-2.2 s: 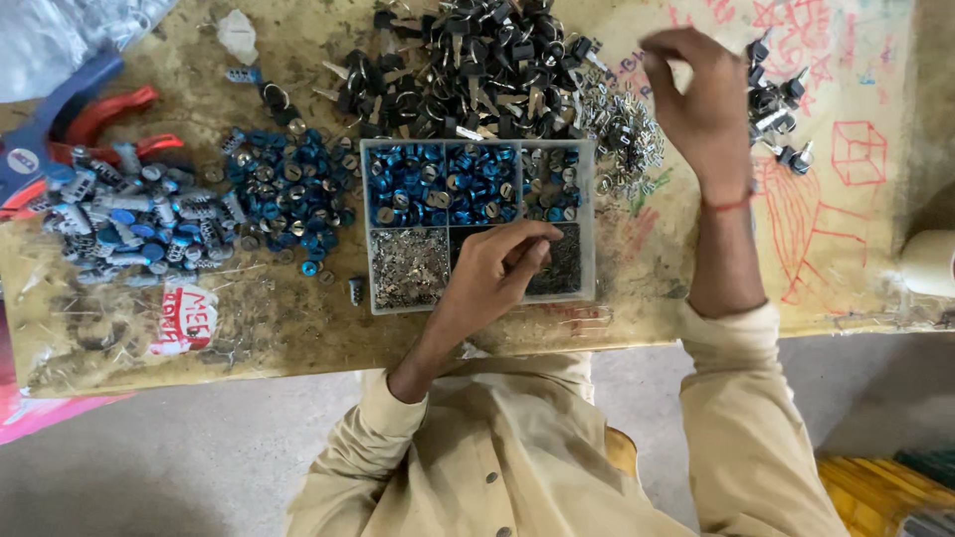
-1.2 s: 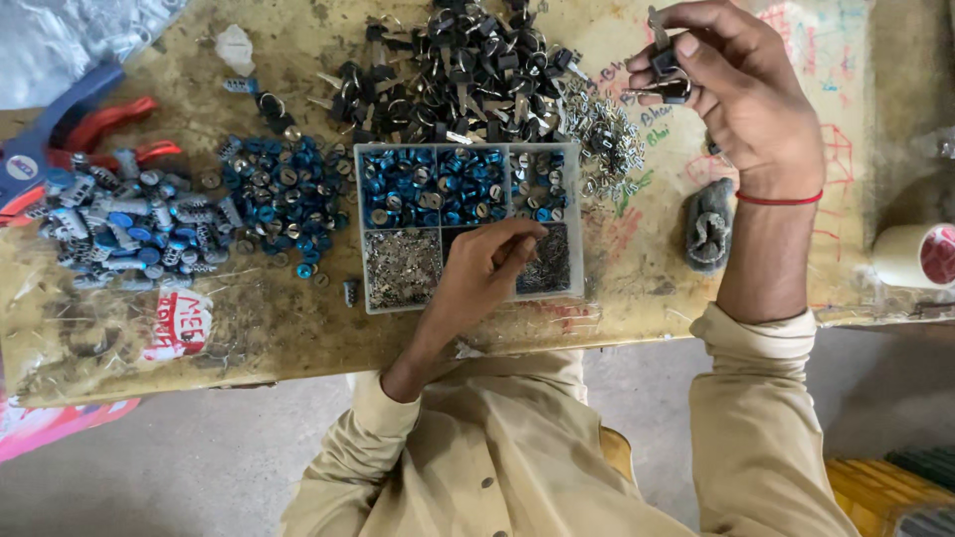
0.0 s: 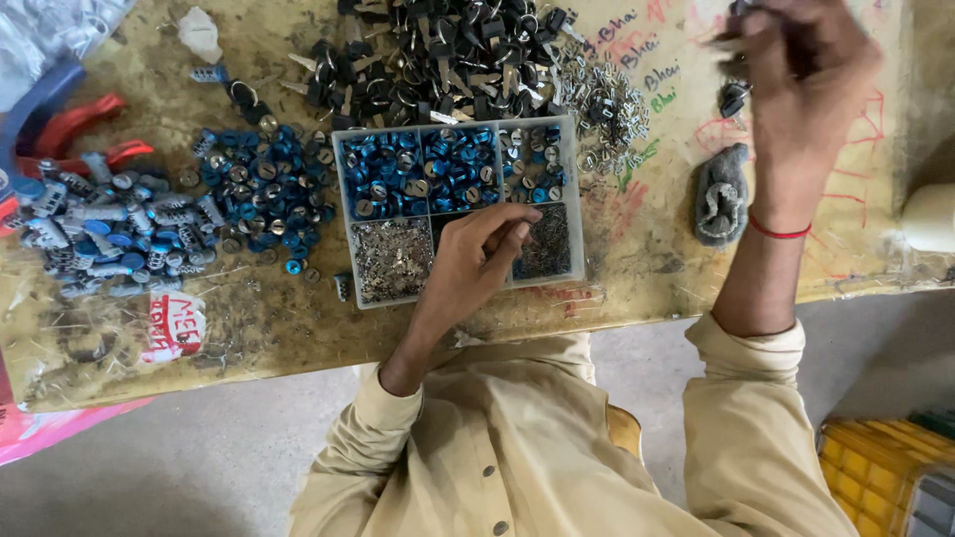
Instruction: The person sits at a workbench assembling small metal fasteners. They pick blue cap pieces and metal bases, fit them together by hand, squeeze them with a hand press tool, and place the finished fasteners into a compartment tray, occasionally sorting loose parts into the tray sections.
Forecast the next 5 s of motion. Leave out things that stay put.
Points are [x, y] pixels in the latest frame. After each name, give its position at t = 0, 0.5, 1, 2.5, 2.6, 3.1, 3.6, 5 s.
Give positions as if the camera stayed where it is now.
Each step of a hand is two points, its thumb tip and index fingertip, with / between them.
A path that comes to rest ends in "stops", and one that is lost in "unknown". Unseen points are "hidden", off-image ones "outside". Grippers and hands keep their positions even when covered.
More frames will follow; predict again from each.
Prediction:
black-headed keys with lock cylinder: hidden hidden hidden hidden [523, 3] outside outside hidden
right hand: [754, 29]/[752, 15] outside unknown

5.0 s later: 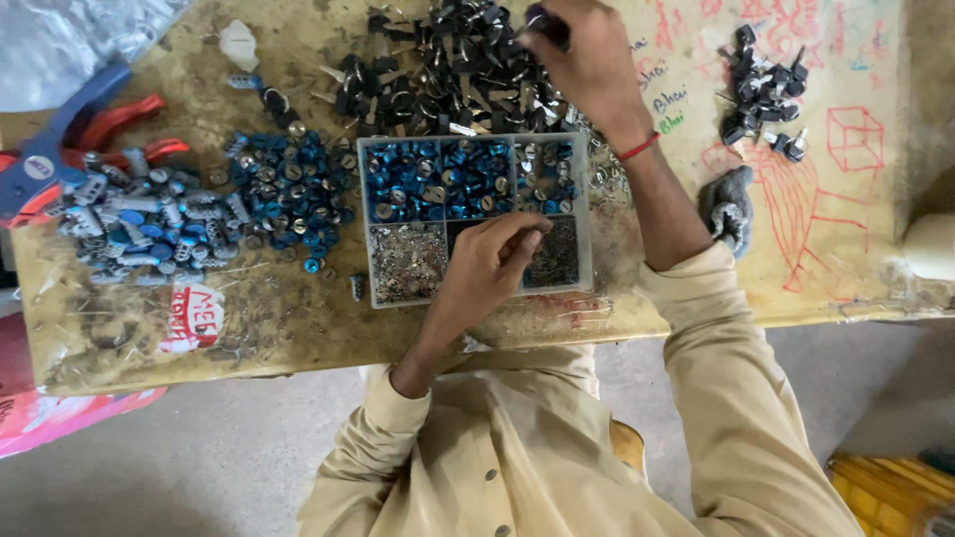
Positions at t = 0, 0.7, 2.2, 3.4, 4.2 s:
black-headed keys with lock cylinder: [543, 25] [609, 85] hidden hidden hidden
right hand: [534, 32]/[544, 12] [656, 59]/[619, 71] [616, 22]/[625, 1] [600, 43]/[590, 24] outside

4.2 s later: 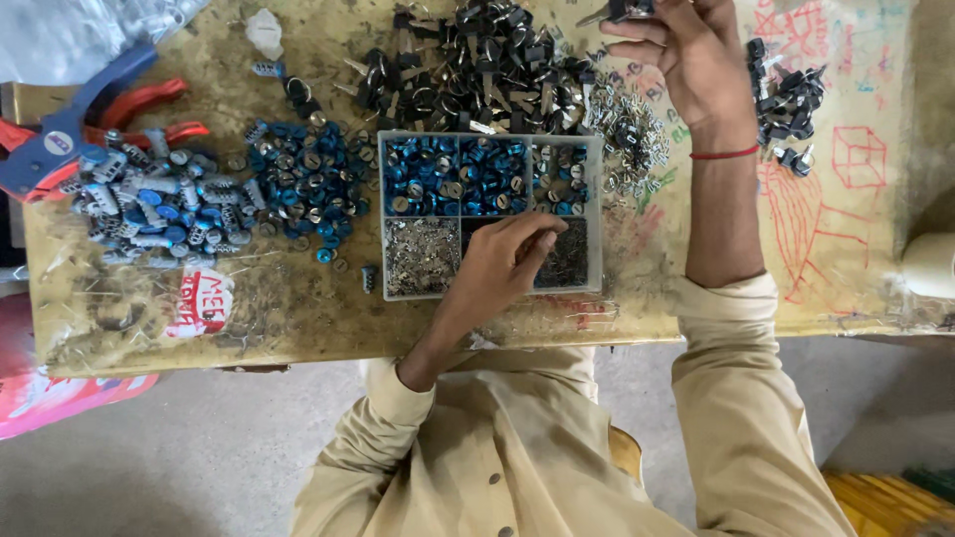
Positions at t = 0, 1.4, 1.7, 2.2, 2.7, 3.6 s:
black-headed keys with lock cylinder: hidden hidden hidden [656, 41] [664, 59] hidden
right hand: outside [595, 53]/[595, 37] [599, 58]/[605, 31] [684, 14]/[655, 9] [681, 39]/[659, 37] [582, 52]/[584, 43]

